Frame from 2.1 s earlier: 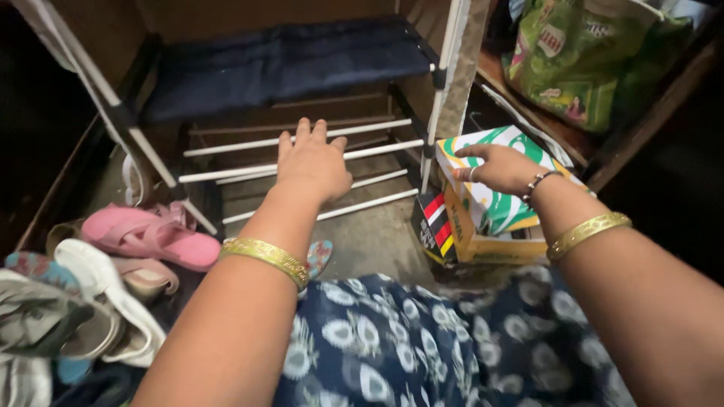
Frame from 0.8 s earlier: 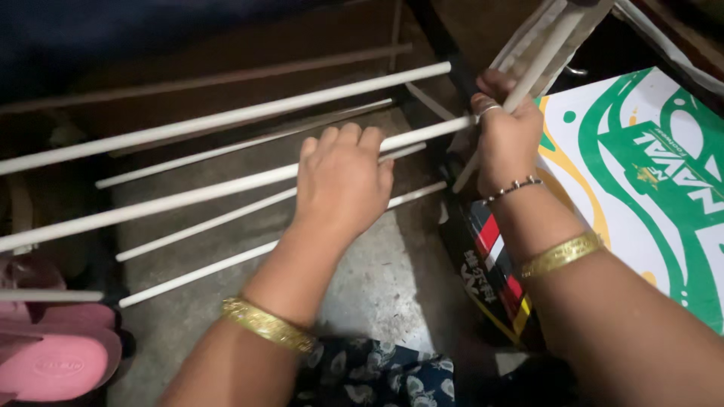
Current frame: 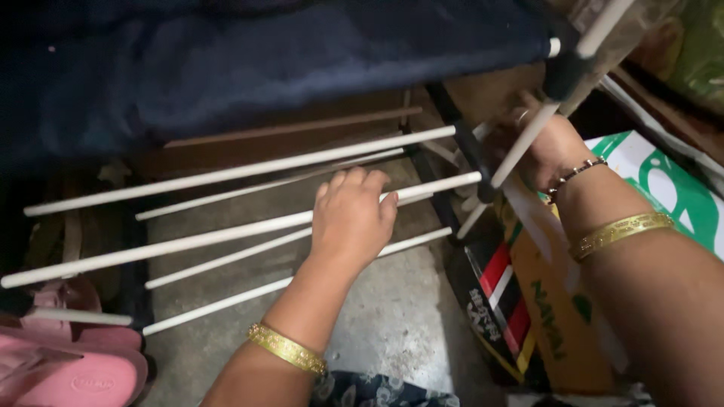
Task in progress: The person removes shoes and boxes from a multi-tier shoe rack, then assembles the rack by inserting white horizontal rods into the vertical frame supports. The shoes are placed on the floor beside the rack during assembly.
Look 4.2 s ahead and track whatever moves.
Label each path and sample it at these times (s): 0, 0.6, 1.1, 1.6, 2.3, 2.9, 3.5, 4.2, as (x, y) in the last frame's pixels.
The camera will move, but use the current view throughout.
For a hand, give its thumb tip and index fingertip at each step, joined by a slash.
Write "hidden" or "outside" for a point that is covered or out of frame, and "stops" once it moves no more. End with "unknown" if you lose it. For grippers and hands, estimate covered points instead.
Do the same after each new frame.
navy fabric shelf cover: (260, 68) (260, 68) (230, 48) (29, 39) (135, 55) stops
shoe rack side frame with black connectors: (466, 141) (458, 138) (468, 142) (466, 132) (472, 132) (472, 124) (469, 125) (462, 134)
white rod: (243, 231) (235, 233) (258, 217) stops
white rod: hidden hidden hidden (291, 109) (291, 109) (298, 102) (304, 96) (302, 94)
left hand: (394, 199)/(384, 187) (389, 201)/(383, 188) (441, 55)/(442, 12) (31, 159)/(22, 146) (380, 109)/(381, 107) (424, 96)/(419, 93) (419, 83)/(416, 85) (413, 93)/(408, 83)
right hand: (500, 112)/(494, 103) (504, 85)/(498, 87) (460, 142)/(458, 117) (466, 136)/(465, 104) (459, 115)/(462, 120) (460, 96)/(452, 97) (459, 101)/(452, 112) (455, 109)/(454, 113)

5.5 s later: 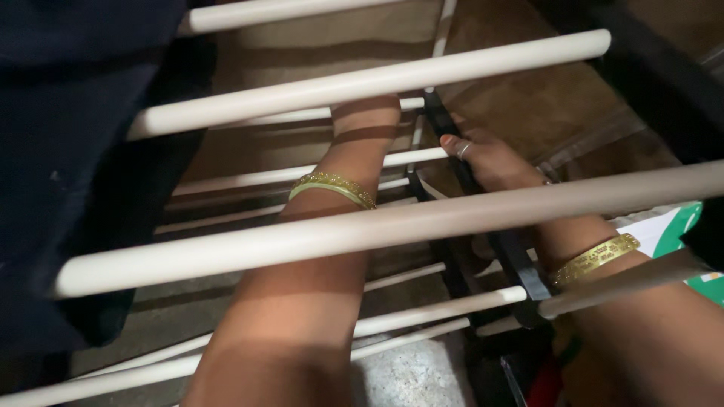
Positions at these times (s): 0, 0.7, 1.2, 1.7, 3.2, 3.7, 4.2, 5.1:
shoe rack side frame with black connectors: (498, 232) (486, 232) (483, 209) (494, 228) (510, 225) (505, 224) stops
white rod: (300, 115) (314, 125) (314, 120) hidden (300, 121) (313, 118) (320, 118) (322, 128)
left hand: (386, 82)/(386, 84) (390, 86)/(386, 91) (392, 92)/(391, 93) (399, 93)/(393, 95) (399, 91)/(398, 94) (396, 88)/(393, 91) (410, 90)/(407, 95) (418, 98)/(415, 99)
right hand: (445, 138)/(435, 139) (441, 155)/(440, 139) (454, 152)/(444, 155) (443, 149)/(434, 137) (452, 147)/(443, 154) (446, 137)/(453, 138) (450, 154)/(451, 153) (454, 151)/(450, 137)

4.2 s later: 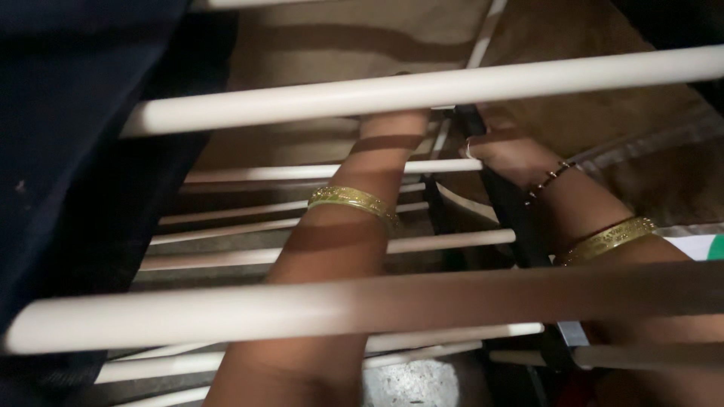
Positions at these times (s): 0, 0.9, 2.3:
shoe rack side frame with black connectors: (526, 235) (522, 234) (508, 238)
left hand: (427, 83)/(423, 88) (435, 92)/(432, 93) (414, 92)/(409, 93)
right hand: (466, 152)/(467, 150) (471, 148)/(467, 133) (470, 118)/(466, 106)

